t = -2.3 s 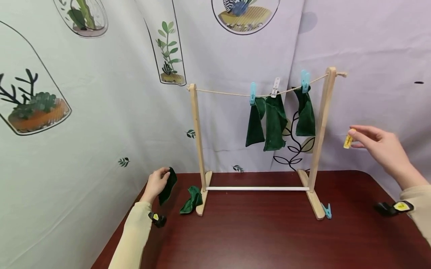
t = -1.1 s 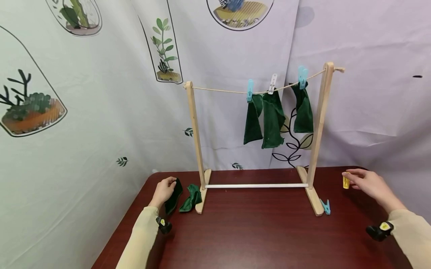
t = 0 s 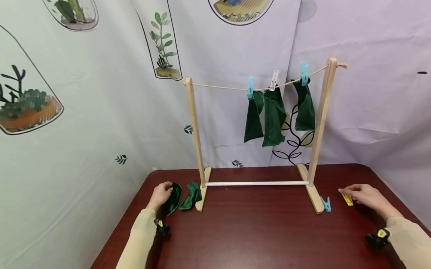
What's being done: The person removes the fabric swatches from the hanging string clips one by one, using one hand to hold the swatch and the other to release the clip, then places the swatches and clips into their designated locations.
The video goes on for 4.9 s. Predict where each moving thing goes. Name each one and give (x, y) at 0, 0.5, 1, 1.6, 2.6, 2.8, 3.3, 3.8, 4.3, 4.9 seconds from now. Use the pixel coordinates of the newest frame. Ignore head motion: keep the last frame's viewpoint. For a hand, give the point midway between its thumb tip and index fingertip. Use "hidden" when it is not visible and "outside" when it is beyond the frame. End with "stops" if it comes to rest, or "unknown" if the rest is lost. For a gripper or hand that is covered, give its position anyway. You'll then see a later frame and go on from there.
left hand: (167, 189) (168, 190) (169, 190) (165, 185) (172, 155) (175, 148) (184, 138) (189, 126) (197, 121) (207, 122)
right hand: (346, 191) (341, 195) (341, 195) (345, 184) (344, 131) (342, 122) (335, 108) (318, 99) (300, 91) (285, 85)

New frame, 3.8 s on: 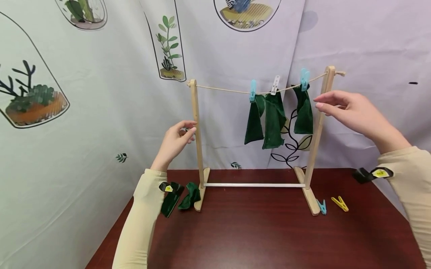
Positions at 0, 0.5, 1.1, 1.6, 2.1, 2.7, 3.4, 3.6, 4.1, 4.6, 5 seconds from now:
left hand: (192, 126) (201, 121) (210, 122) (219, 126) (233, 125) (242, 126) (253, 120) (254, 120) (254, 123) (250, 122) (251, 119)
right hand: (317, 104) (300, 96) (286, 90) (282, 82) (267, 79) (254, 84) (248, 87) (249, 86) (250, 79) (249, 83) (249, 83)

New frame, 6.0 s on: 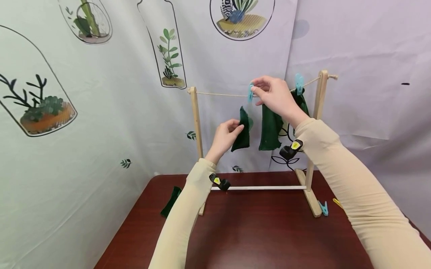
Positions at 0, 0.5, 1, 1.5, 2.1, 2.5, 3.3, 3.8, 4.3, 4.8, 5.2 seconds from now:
dark green fabric swatch: (242, 130) (234, 153) (226, 155) (215, 156) (199, 161) (175, 162) (154, 175) (152, 183) (152, 192) (155, 201) (156, 205)
light blue clothespin: (251, 93) (254, 84) (260, 81) (271, 87) (294, 92) (317, 95) (346, 119) (359, 145) (368, 176) (366, 195) (362, 202)
left hand: (241, 125) (235, 143) (226, 145) (216, 146) (197, 154) (171, 154) (145, 164) (146, 176) (146, 188) (149, 195) (150, 199)
right hand: (249, 84) (254, 73) (260, 71) (273, 77) (297, 82) (318, 86) (348, 110) (362, 136) (373, 168) (369, 188) (362, 195)

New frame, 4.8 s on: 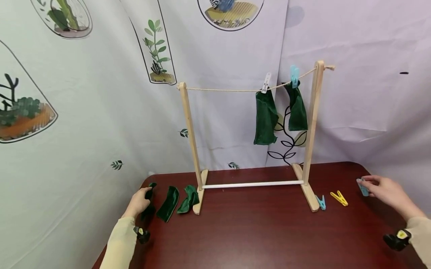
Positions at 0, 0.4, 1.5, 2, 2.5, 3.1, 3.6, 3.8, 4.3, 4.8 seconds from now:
light blue clothespin: (363, 188) (358, 195) (355, 196) stops
left hand: (143, 196) (145, 200) (150, 200) (147, 201) (149, 200) (149, 201) (149, 200) (147, 199) (141, 191) (148, 179)
right hand: (365, 181) (359, 187) (353, 190) (352, 190) (353, 190) (355, 190) (355, 190) (359, 189) (368, 186) (361, 172)

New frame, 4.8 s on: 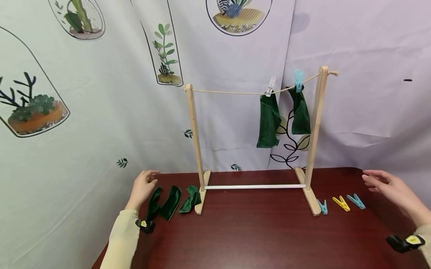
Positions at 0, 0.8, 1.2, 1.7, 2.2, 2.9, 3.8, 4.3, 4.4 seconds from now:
left hand: (153, 177) (174, 167) (186, 161) (199, 150) (203, 138) (211, 119) (225, 122) (237, 123) (240, 123)
right hand: (363, 177) (347, 157) (340, 150) (330, 135) (322, 117) (307, 90) (277, 74) (272, 73) (272, 73)

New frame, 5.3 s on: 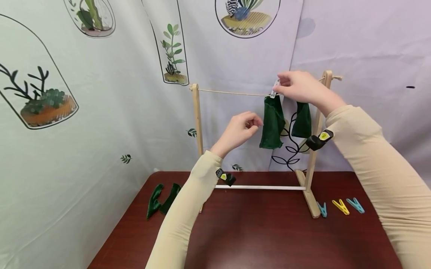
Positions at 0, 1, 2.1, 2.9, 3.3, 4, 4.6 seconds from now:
long dark green fabric swatch: (272, 123) (274, 122) (277, 124) (270, 126) (249, 142) (236, 144) (209, 136)
white clothespin: (275, 89) (274, 90) (275, 93) (273, 90) (273, 85) (281, 78) (302, 74)
left hand: (258, 125) (269, 109) (268, 108) (259, 108) (248, 119) (235, 115) (210, 103)
right hand: (275, 77) (273, 79) (274, 80) (271, 81) (272, 74) (283, 67) (307, 65)

